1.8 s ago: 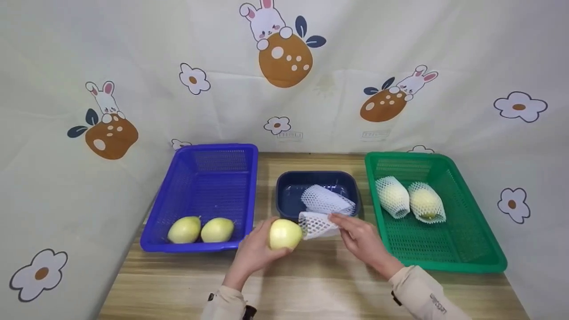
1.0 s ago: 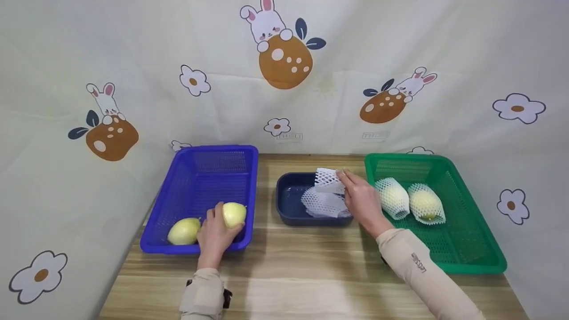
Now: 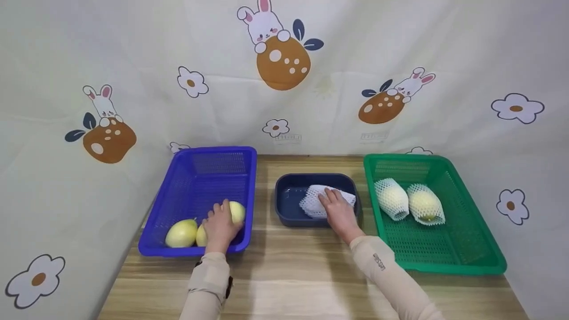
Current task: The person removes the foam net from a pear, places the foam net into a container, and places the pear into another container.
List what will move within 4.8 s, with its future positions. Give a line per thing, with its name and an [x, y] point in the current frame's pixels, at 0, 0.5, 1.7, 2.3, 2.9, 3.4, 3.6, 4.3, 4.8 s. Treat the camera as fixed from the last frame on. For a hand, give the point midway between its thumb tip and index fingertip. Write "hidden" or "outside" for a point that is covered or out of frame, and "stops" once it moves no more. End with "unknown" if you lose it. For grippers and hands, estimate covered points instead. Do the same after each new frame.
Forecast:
left hand: [231, 214] [234, 213] [234, 213] [241, 203] [258, 224] unknown
right hand: [321, 202] [317, 212] [316, 213] [325, 191] [376, 181] [379, 194] [383, 197] [382, 205] [381, 205]

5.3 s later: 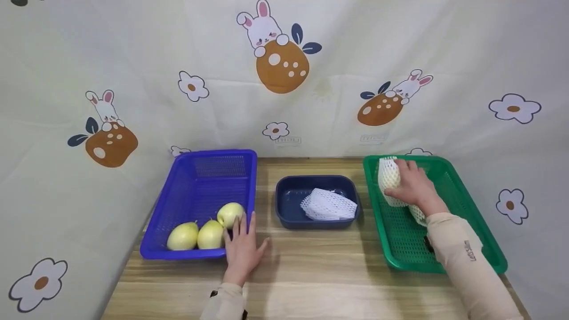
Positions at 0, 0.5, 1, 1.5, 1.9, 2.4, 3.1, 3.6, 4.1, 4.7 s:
yellow pear: [391, 181] [345, 210] [315, 254] stops
white foam net: [389, 179] [342, 206] [311, 252] [308, 255] [309, 254] [313, 253] [316, 253] stops
right hand: [387, 179] [341, 214] [313, 258] [309, 258] [311, 258] [314, 257] [321, 259] stops

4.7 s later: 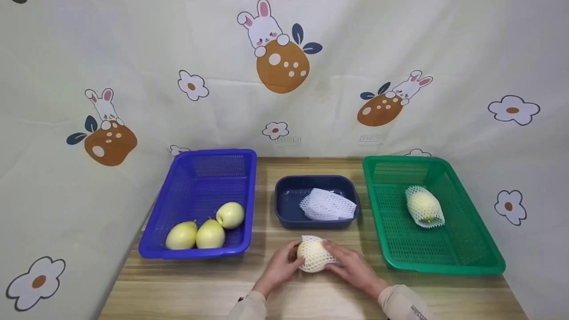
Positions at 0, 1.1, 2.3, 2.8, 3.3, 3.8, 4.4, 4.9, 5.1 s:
yellow pear: [312, 254] [308, 255] [227, 213] [214, 213] [223, 209] [230, 209] stops
white foam net: [317, 254] [318, 259] [329, 184] [321, 176] [310, 186] [310, 196] stops
left hand: [300, 252] [304, 257] [223, 213] [210, 213] [218, 210] [228, 210] stops
right hand: [321, 259] [322, 261] [337, 194] [323, 190] [306, 202] [305, 213] [306, 219] stops

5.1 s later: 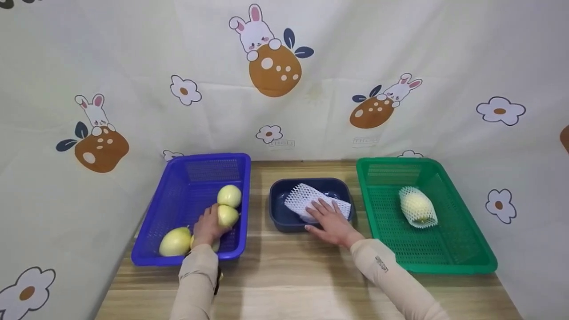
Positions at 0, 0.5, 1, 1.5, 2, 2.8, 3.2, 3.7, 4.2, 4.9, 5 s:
yellow pear: [418, 207] [418, 207] [418, 207] [418, 207] [411, 201] [410, 211] [405, 212] [399, 210] [402, 192] [329, 236] [323, 245]
white foam net: [419, 206] [419, 206] [419, 206] [419, 206] [410, 201] [409, 212] [405, 210] [397, 206] [401, 198] [326, 232] [319, 241]
left hand: [221, 218] [218, 211] [237, 222] [243, 229] stops
right hand: [302, 220] [315, 206] [356, 183] [395, 178] [403, 198] [407, 211] [402, 215] [398, 213] [394, 193] [324, 238] [318, 250]

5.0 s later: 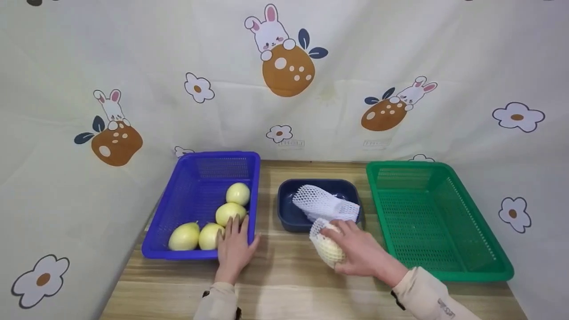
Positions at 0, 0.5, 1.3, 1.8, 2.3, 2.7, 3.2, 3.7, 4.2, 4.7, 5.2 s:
yellow pear: [331, 246] [320, 267] [321, 266] [321, 265] [320, 265] [322, 265] [322, 265] [320, 265] [319, 266] [311, 265] [293, 254]
white foam net: [327, 242] [316, 264] [319, 265] [321, 262] [324, 264] [326, 265] [327, 265] [326, 266] [328, 269] [328, 271] [324, 253]
right hand: [325, 251] [314, 268] [320, 270] [327, 270] [328, 269] [330, 270] [329, 269] [326, 271] [327, 272] [328, 270] [332, 252]

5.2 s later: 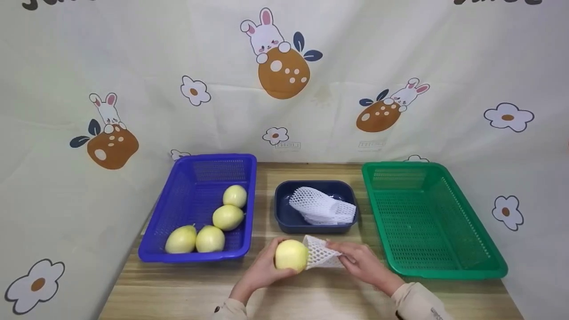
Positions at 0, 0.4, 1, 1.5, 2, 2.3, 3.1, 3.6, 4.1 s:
yellow pear: [291, 255] [249, 229] [204, 223] [208, 216] [213, 213] [211, 210] [203, 213] stops
white foam net: [321, 253] [322, 207] [321, 179] [312, 180] [321, 195] [318, 197] [316, 197] [313, 200] [310, 201]
left hand: [290, 257] [246, 230] [201, 224] [205, 219] [209, 215] [207, 210] [200, 214] stops
right hand: [329, 253] [332, 214] [327, 183] [317, 184] [310, 199] [304, 211] [304, 215] [308, 213] [311, 211]

